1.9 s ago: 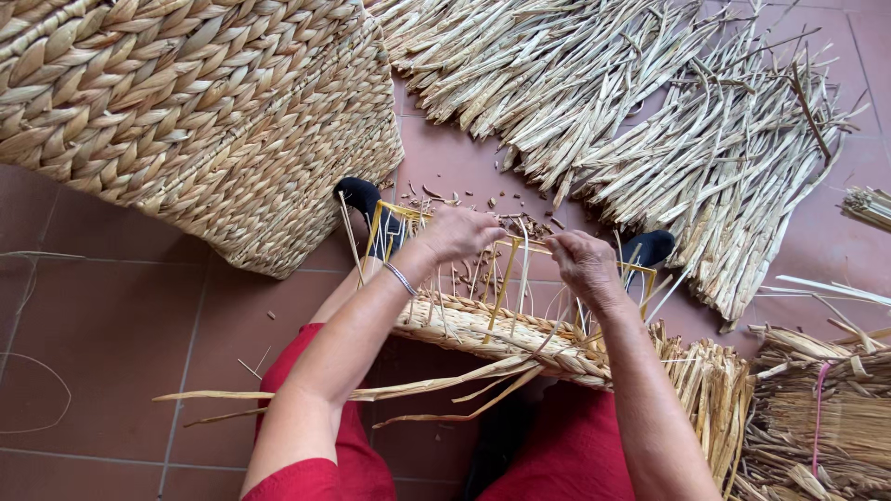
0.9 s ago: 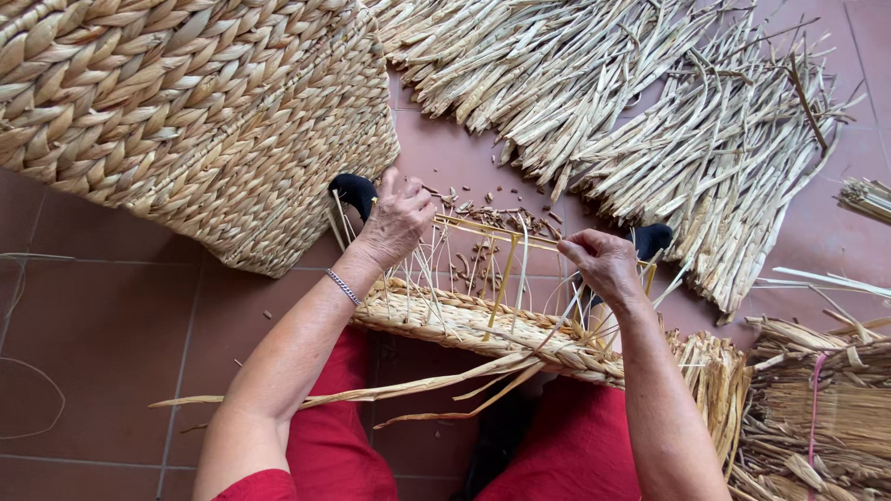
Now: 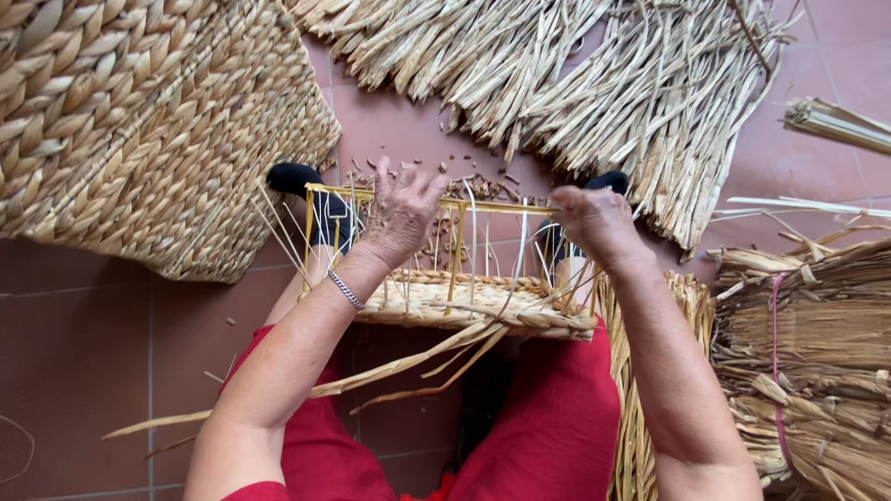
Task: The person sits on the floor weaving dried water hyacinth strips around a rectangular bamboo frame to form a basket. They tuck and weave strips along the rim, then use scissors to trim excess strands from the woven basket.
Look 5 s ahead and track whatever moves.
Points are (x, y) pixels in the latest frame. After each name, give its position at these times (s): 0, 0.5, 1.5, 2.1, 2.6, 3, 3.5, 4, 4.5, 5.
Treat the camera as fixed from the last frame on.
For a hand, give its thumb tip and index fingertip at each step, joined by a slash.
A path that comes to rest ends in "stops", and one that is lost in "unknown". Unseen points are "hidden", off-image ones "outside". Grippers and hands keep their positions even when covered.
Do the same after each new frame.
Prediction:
left hand: (439, 199)/(443, 181) (457, 347)/(460, 299) (431, 317)/(421, 303) (435, 327)/(428, 323) (457, 330)/(466, 314) (461, 281)/(460, 278) (457, 340)/(461, 300) (445, 322)/(448, 305) (383, 314)/(366, 312) (390, 350)/(385, 355)
right hand: (552, 214)/(546, 209) (513, 410)/(509, 394) (497, 287)/(506, 269) (491, 324)/(483, 301) (489, 304)/(490, 292) (486, 301)/(485, 288) (476, 305)/(475, 299) (475, 295)/(480, 295) (476, 293)/(484, 280) (472, 307)/(467, 292)

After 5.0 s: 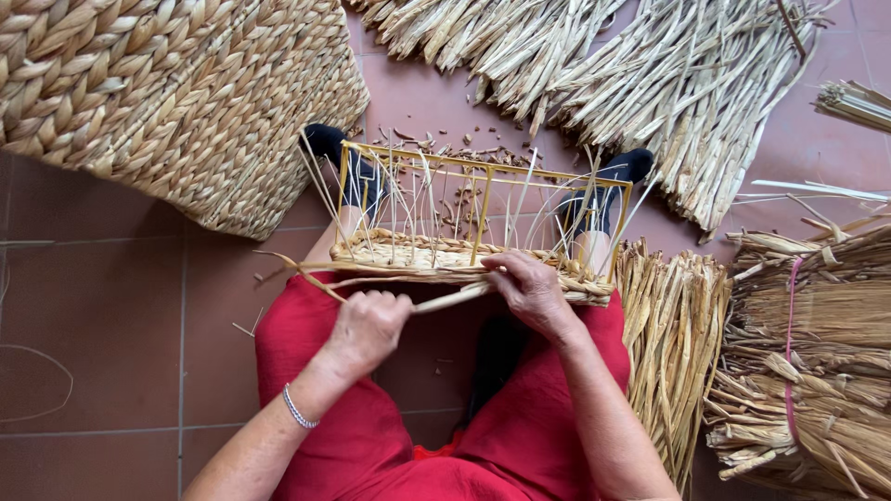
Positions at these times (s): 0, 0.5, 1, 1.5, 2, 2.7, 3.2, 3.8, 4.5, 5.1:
left hand: (407, 314)/(402, 318) (471, 286)/(479, 272) (468, 230)/(472, 211) (416, 263)/(415, 258) (414, 247)/(421, 267) (367, 263)/(369, 272) (308, 245)/(309, 242) (287, 268)/(295, 262) (335, 323)/(331, 328) (344, 267)/(367, 267)
right hand: (489, 276)/(485, 260) (491, 260)/(496, 247) (470, 259)/(474, 256) (581, 272)/(584, 264) (474, 305)/(478, 273) (602, 295)/(609, 281) (583, 289)/(599, 267) (615, 288)/(617, 275) (633, 320)/(639, 320) (476, 353)/(476, 350)

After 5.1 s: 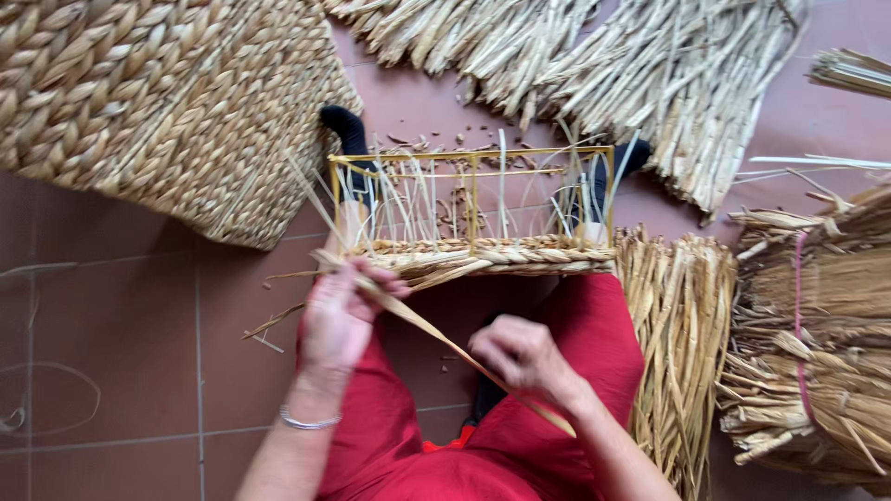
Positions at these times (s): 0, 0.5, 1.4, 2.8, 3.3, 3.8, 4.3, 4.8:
dried water hyacinth strip: (425, 327) (228, 328) (346, 307) (352, 349) (396, 340) (402, 336) (409, 332) (411, 333)
left hand: (343, 268)/(366, 267) (89, 277)/(77, 255) (472, 277)/(470, 266) (440, 265)/(439, 267) (461, 272)/(451, 230) (436, 267)/(431, 262) (443, 251)/(450, 239) (449, 262)/(450, 260)
right hand: (478, 346)/(477, 343) (475, 273)/(469, 266) (488, 271)/(485, 263) (478, 261)/(479, 254) (469, 267)/(467, 262) (463, 272)/(469, 268) (468, 263)/(472, 257) (473, 265)/(476, 259)

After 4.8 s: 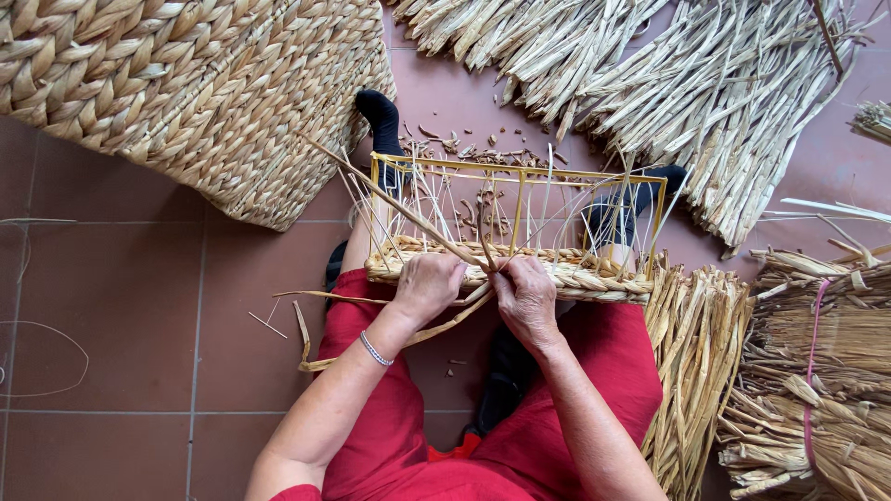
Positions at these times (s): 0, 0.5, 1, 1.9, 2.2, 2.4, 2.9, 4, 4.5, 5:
dried water hyacinth strip: (422, 334) (428, 333) (408, 337) (337, 299) (362, 241) (379, 226) (387, 232) (419, 339) (424, 336) hidden
left hand: (467, 265)/(467, 263) (451, 281)/(448, 280) (407, 273)/(408, 281) (433, 297)/(432, 290) (458, 303)/(467, 289) (472, 270)/(469, 270) (473, 258)/(465, 256) (436, 269)/(435, 267) (400, 336)/(386, 323) (441, 318)/(423, 295)
right hand: (492, 272)/(497, 266) (492, 272)/(499, 269) (493, 262)/(509, 238) (487, 286)/(479, 264) (484, 280)/(486, 268) (490, 279)/(490, 270) (492, 277)/(490, 269) (479, 266)/(484, 264) (476, 261)/(483, 259) (469, 264)/(459, 247)

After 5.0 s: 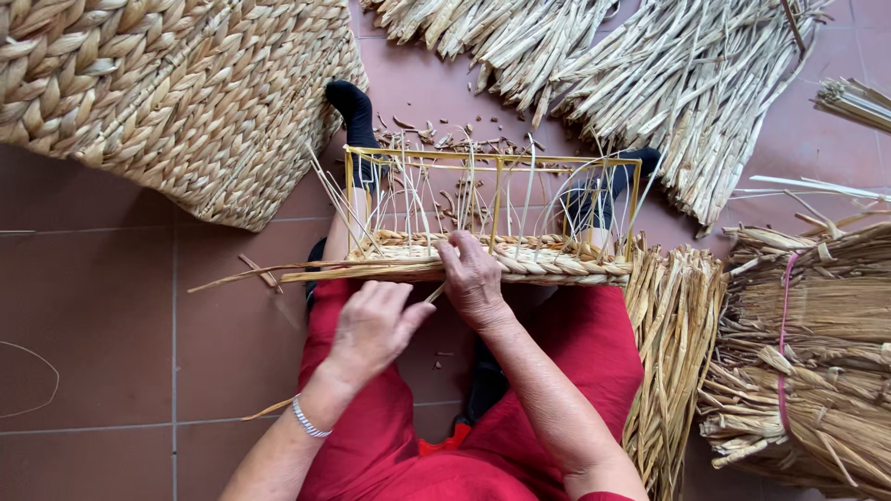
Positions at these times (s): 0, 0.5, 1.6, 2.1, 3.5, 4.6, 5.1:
partly woven rectangular basket frame: (494, 223) (500, 219) (502, 221) (505, 221) (489, 223) (467, 209) (444, 201)
left hand: (426, 311)/(407, 289) (400, 268)/(397, 268) (451, 306)/(450, 286) (410, 270)/(409, 263) (377, 283)/(360, 292) (360, 263)/(336, 274) (325, 253)/(309, 266)
right hand: (452, 255)/(441, 239) (453, 271)/(448, 256) (445, 257)/(447, 248) (440, 258)/(445, 254) (606, 245)/(638, 227) (463, 278)/(468, 241) (623, 289)/(623, 287)

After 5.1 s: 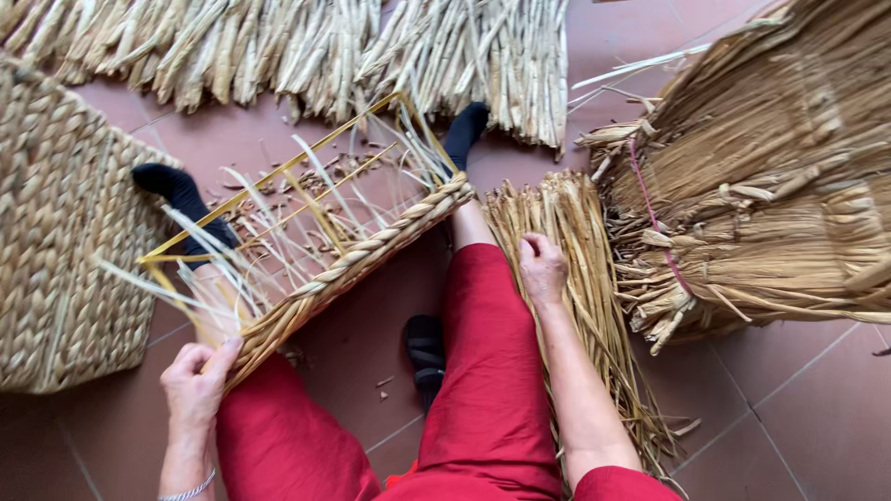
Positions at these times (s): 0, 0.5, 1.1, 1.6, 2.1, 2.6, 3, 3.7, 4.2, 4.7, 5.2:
partly woven rectangular basket frame: (327, 234) (309, 237) (331, 222) (354, 211) (346, 214) (357, 212) (358, 213) (360, 213) (354, 216) (365, 211) (357, 216)
dried water hyacinth strip: hidden hidden (404, 340) outside (228, 422) (237, 376) (236, 374) (240, 372) (228, 325) (246, 341) (327, 388)
left hand: (233, 344)/(224, 365) (220, 348)/(213, 365) (353, 336)/(352, 314) outside (318, 301)/(309, 298) (343, 290)/(343, 282) (330, 346)/(311, 341) (310, 349)/(301, 349) (332, 324)/(331, 309) (312, 302)/(333, 295) (302, 335)/(272, 318)
right hand: (522, 232)/(522, 230) (557, 255)/(560, 259) (441, 343)/(439, 337) (358, 273)/(346, 256) (363, 271)/(359, 266) (361, 274)/(357, 271) (353, 263)/(329, 234) (343, 279)/(331, 271) (351, 281)/(346, 274) (349, 276)/(342, 269) (343, 295)/(335, 288)

